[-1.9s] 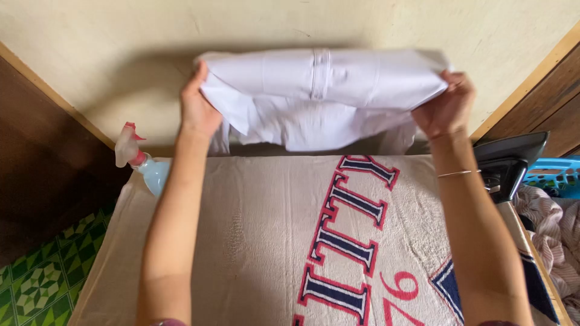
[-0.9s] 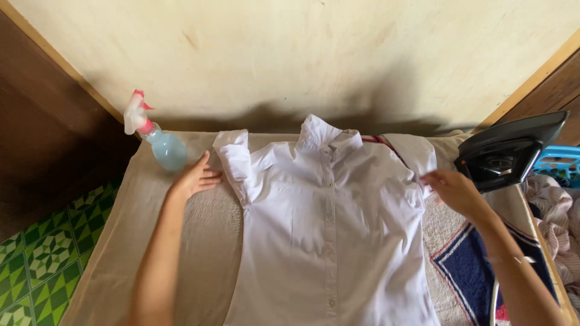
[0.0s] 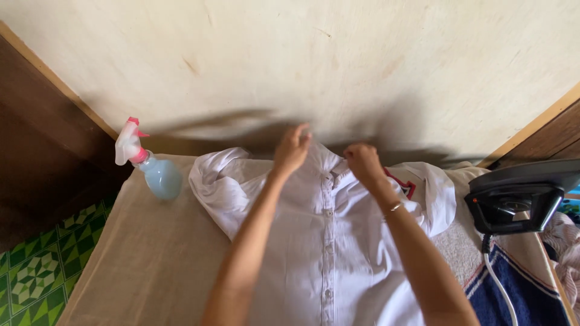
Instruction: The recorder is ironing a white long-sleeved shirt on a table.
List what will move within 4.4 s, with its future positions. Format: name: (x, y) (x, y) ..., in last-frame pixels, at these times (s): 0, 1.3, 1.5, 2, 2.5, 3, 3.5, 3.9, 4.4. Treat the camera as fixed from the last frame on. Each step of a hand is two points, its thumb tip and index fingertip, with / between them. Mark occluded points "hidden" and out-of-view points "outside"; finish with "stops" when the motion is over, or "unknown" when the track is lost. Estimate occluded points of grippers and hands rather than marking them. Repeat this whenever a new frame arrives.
white long-sleeved shirt: (326, 245) (328, 255) (327, 257) (328, 260) (328, 262) (329, 252) (328, 253) (327, 254) (324, 248)
left hand: (310, 133)/(307, 126) (298, 169)/(288, 178) (292, 175)/(292, 183) (284, 174)/(288, 162) (281, 186)/(289, 172) (288, 177)/(286, 150) (282, 172)/(275, 156) (234, 183)/(224, 179) (217, 184)/(205, 182)
right hand: (349, 152)/(345, 151) (362, 205)/(366, 192) (373, 192)/(374, 196) (389, 181)/(379, 175) (391, 195)/(386, 194) (381, 185)/(385, 164) (367, 182)/(365, 172) (412, 188)/(413, 183) (384, 192)/(393, 193)

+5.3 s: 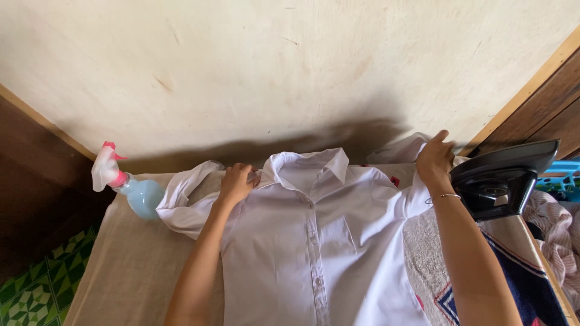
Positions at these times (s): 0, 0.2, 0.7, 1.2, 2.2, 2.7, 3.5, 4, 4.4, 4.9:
white long-sleeved shirt: (314, 240) (313, 243) (316, 239) (322, 258) (314, 241) (319, 244) (328, 257) (330, 260) (327, 258) (329, 242)
left hand: (259, 177)/(253, 170) (261, 174)/(256, 170) (254, 154)/(249, 156) (362, 168)/(365, 165) (374, 171)/(374, 171) (411, 183)/(403, 163) (384, 174)/(389, 166) (387, 174)/(388, 168) (396, 182)/(399, 180) (245, 168)/(238, 163)
right hand: (429, 143)/(438, 144) (383, 156)/(390, 161) (383, 169)/(392, 165) (414, 282)/(427, 298) (445, 121)/(430, 115) (455, 142)/(452, 143) (428, 305)/(435, 304) outside (443, 284)/(443, 282) (390, 166)/(387, 164)

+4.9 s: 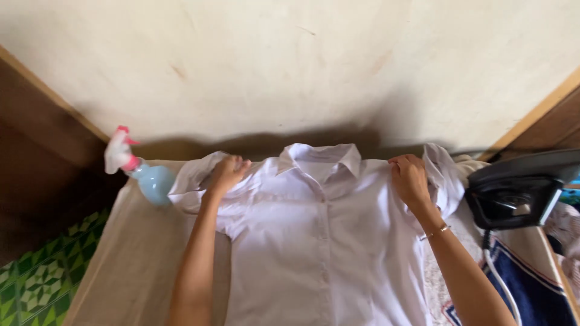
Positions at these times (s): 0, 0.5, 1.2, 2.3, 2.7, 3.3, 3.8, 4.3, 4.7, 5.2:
white long-sleeved shirt: (324, 237) (322, 229) (327, 236) (316, 243) (316, 243) (326, 246) (335, 247) (330, 250) (332, 247) (331, 230)
blue spray bottle with pink trigger: (147, 175) (147, 175) (147, 175) (149, 168) (249, 192) (353, 252) (407, 270) (475, 305) (413, 257) (242, 152)
left hand: (247, 159)/(240, 154) (268, 153)/(265, 151) (250, 256)/(236, 262) (165, 166)/(154, 157) (268, 200)/(245, 182) (187, 189)/(175, 189) (184, 185)/(186, 185) (185, 182)/(194, 176) (159, 184)/(166, 174) (157, 209)/(155, 188)
right hand: (393, 164)/(390, 162) (372, 161)/(378, 156) (415, 276)/(434, 279) (349, 307)/(334, 284) (288, 235)/(306, 178) (330, 229)/(319, 213) (384, 252)/(372, 231) (447, 276)/(442, 256) (389, 242)/(383, 211) (233, 135)/(236, 116)

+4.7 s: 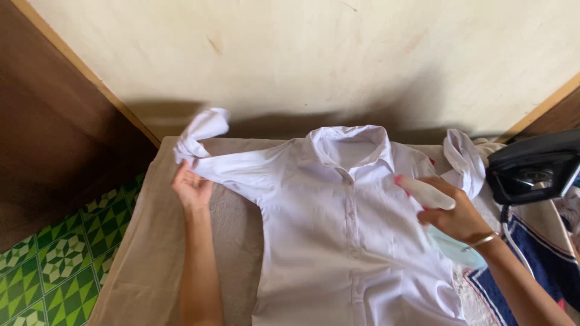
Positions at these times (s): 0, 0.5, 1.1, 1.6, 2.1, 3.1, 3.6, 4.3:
white long-sleeved shirt: (352, 226) (352, 209) (354, 197) (351, 216) (350, 239) (350, 239) (342, 229) (342, 226)
blue spray bottle with pink trigger: (444, 231) (276, 128) (194, 132) (192, 142) stops
black clothes iron: (533, 170) (533, 170) (533, 170) (533, 170) (543, 169) (477, 268) (470, 268) (473, 263)
left hand: (183, 161)/(189, 152) (181, 186)/(180, 164) (149, 187)/(152, 186) (175, 184)/(179, 173) (360, 251)/(362, 247) (397, 259)/(391, 251) (369, 148)/(364, 142) (438, 177)/(435, 169)
right hand: (419, 218)/(413, 188) (265, 111)/(268, 92) (177, 126)/(176, 110) (362, 144)/(368, 121) (525, 192)/(543, 193) (459, 235)/(469, 252) (456, 242)/(461, 256) (453, 243)/(454, 252)

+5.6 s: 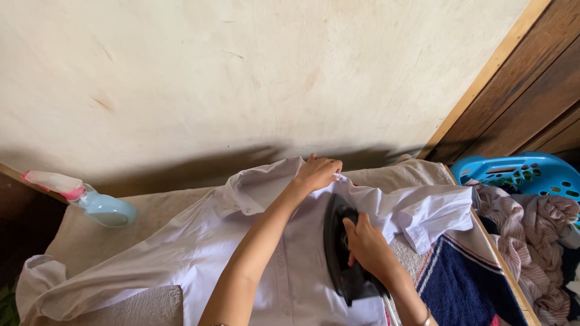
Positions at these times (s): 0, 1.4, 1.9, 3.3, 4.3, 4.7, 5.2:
white long-sleeved shirt: (283, 252) (283, 265) (286, 268) (287, 267) (277, 261) (278, 255) (281, 258)
black clothes iron: (350, 249) (335, 219) (336, 224) (306, 226) (296, 245) (298, 242) (294, 227)
left hand: (337, 180)/(335, 174) (290, 167)/(294, 167) (292, 167)/(295, 166) (286, 179)/(292, 168) (268, 176)/(269, 171) (266, 172)/(264, 167) (271, 170)/(269, 166)
right hand: (345, 223)/(354, 230) (332, 188)/(344, 205) (328, 198)/(339, 210) (306, 187)/(307, 207) (288, 214)/(298, 229) (298, 227)/(304, 227) (304, 212)/(301, 208)

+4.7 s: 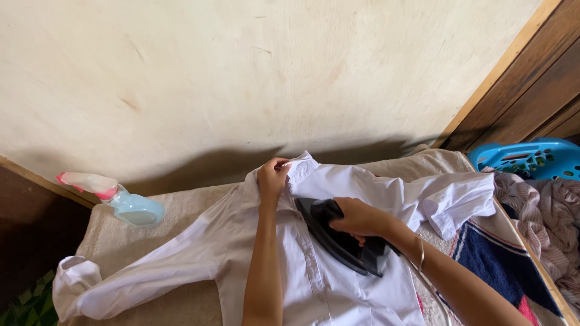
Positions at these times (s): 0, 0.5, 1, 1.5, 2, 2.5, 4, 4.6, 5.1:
white long-sleeved shirt: (304, 249) (307, 252) (313, 258) (313, 255) (313, 254) (314, 257) (320, 255) (314, 250) (320, 236)
black clothes iron: (339, 235) (332, 219) (354, 218) (346, 183) (384, 249) (371, 215) (370, 219) (343, 241) (287, 270)
left hand: (290, 164)/(287, 160) (294, 163)/(291, 158) (306, 175)/(303, 167) (297, 169)/(297, 166) (304, 172)/(298, 170) (302, 170)/(299, 169) (293, 186)/(299, 174) (275, 182)/(276, 140) (265, 169)/(253, 144)
right hand: (332, 220)/(337, 220) (337, 204)/(332, 200) (359, 203)/(358, 204) (350, 166)/(351, 173) (392, 241)/(383, 238) (358, 192)/(377, 192) (353, 197)/(368, 207) (333, 209)/(335, 219) (275, 253)/(276, 246)

